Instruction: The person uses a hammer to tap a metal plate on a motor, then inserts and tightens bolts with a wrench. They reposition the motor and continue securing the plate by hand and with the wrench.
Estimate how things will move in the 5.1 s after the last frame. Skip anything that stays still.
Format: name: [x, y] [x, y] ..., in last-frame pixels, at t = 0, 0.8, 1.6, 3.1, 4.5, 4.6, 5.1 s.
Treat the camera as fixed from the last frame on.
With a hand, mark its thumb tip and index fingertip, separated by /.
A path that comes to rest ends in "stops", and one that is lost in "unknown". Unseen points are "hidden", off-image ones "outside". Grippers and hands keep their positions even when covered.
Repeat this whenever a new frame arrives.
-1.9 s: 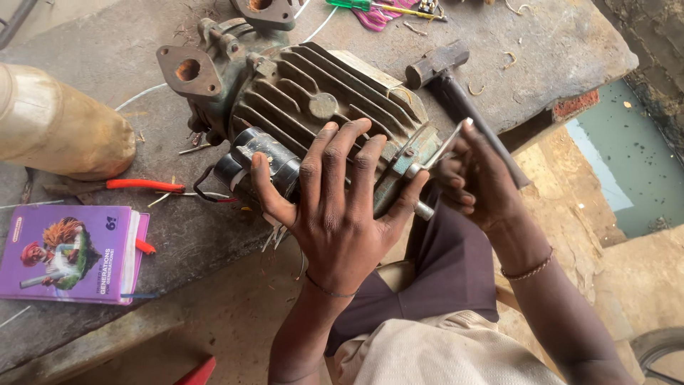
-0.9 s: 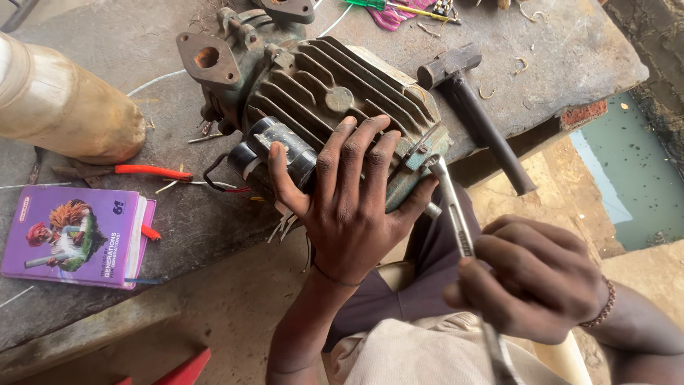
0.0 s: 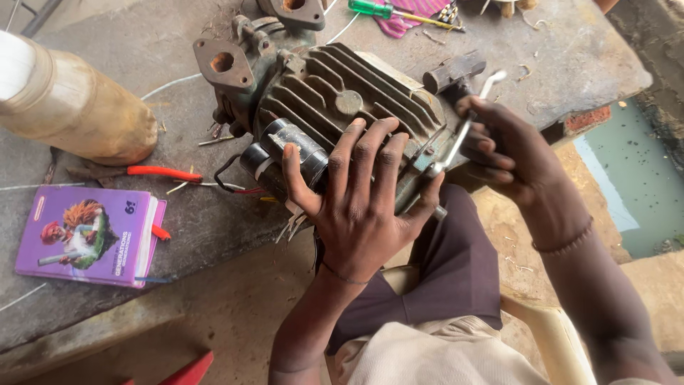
silver ring wrench: [466, 124] [438, 275] [532, 263] [414, 262] [493, 122] [467, 98] [529, 268]
left hand: [444, 172]/[402, 139] [444, 177]/[398, 138] [451, 185]/[399, 138] [434, 163]/[401, 134] [442, 174]/[401, 135] [442, 175]/[397, 138] [451, 181]/[397, 141]
right hand: [478, 96]/[466, 114] [419, 262]/[430, 235] [490, 227]/[492, 217] [408, 250]/[412, 235] [493, 111]/[484, 116] [494, 80]/[477, 91] [495, 234]/[496, 219]

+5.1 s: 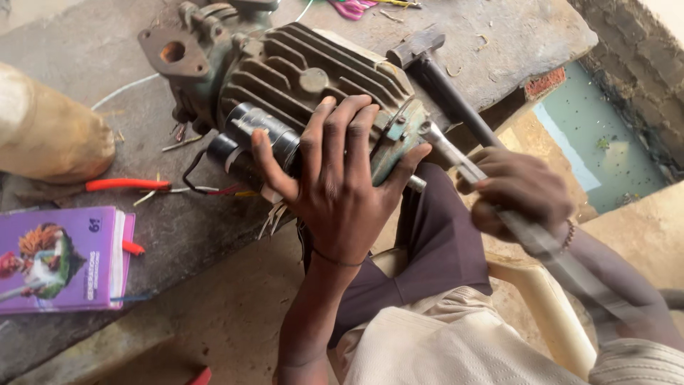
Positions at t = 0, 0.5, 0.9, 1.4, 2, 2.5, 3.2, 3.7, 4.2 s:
silver ring wrench: [513, 219] [383, 228] [437, 64] [480, 231] [439, 60] [543, 131] [408, 203] [476, 74] [419, 217]
left hand: [428, 144]/[370, 112] [384, 131]/[368, 100] [418, 140]/[372, 108] [425, 145]/[373, 107] [412, 138]/[371, 108] [431, 151]/[372, 109] [410, 131]/[371, 103] [432, 147]/[375, 107] [410, 134]/[370, 101]
right hand: [476, 191]/[476, 177] [378, 219]/[382, 201] [477, 40]/[455, 55] [450, 204]/[456, 190] [432, 103]/[422, 117] [533, 124]/[518, 123] [404, 168]/[395, 167] [500, 58]/[481, 74] [400, 204]/[406, 191]

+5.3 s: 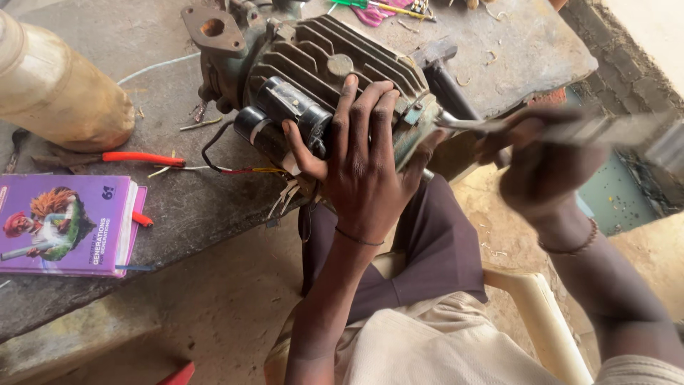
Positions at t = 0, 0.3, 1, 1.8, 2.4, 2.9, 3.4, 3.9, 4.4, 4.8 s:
silver ring wrench: [550, 130] [407, 205] [470, 57] [415, 194] [452, 114] [474, 68] [538, 74] [506, 62] [478, 52] [538, 96]
left hand: [441, 131]/[393, 94] [416, 117]/[390, 92] [429, 125]/[394, 93] [407, 121]/[390, 91] [428, 130]/[397, 95] [428, 124]/[396, 94] [440, 139]/[394, 97] [427, 143]/[396, 116] [427, 124]/[396, 96] [444, 135]/[395, 95]
right hand: [528, 125]/[526, 109] [399, 196]/[409, 181] [488, 35]/[472, 62] [416, 167]/[423, 168] [435, 165]/[379, 168] [535, 5]/[523, 31] outside/[618, 54] [332, 164]/[358, 191] outside/[542, 7] [643, 23]/[618, 76]

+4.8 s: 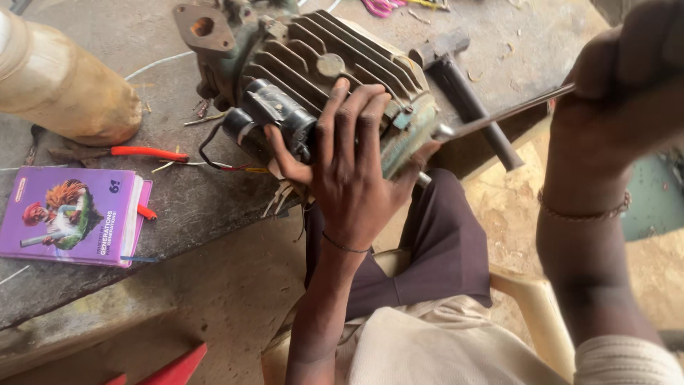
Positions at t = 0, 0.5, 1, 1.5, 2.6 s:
silver ring wrench: [545, 98] [383, 164] [474, 55] [528, 104] [490, 53]
left hand: [435, 142]/[385, 98] [417, 133]/[380, 95] [421, 135]/[386, 99] [434, 142]/[384, 102] [420, 126]/[385, 101]
right hand: [666, 19]/[634, 79] [227, 262]/[309, 242] outside/[533, 10] outside/[622, 65] outside/[562, 33]

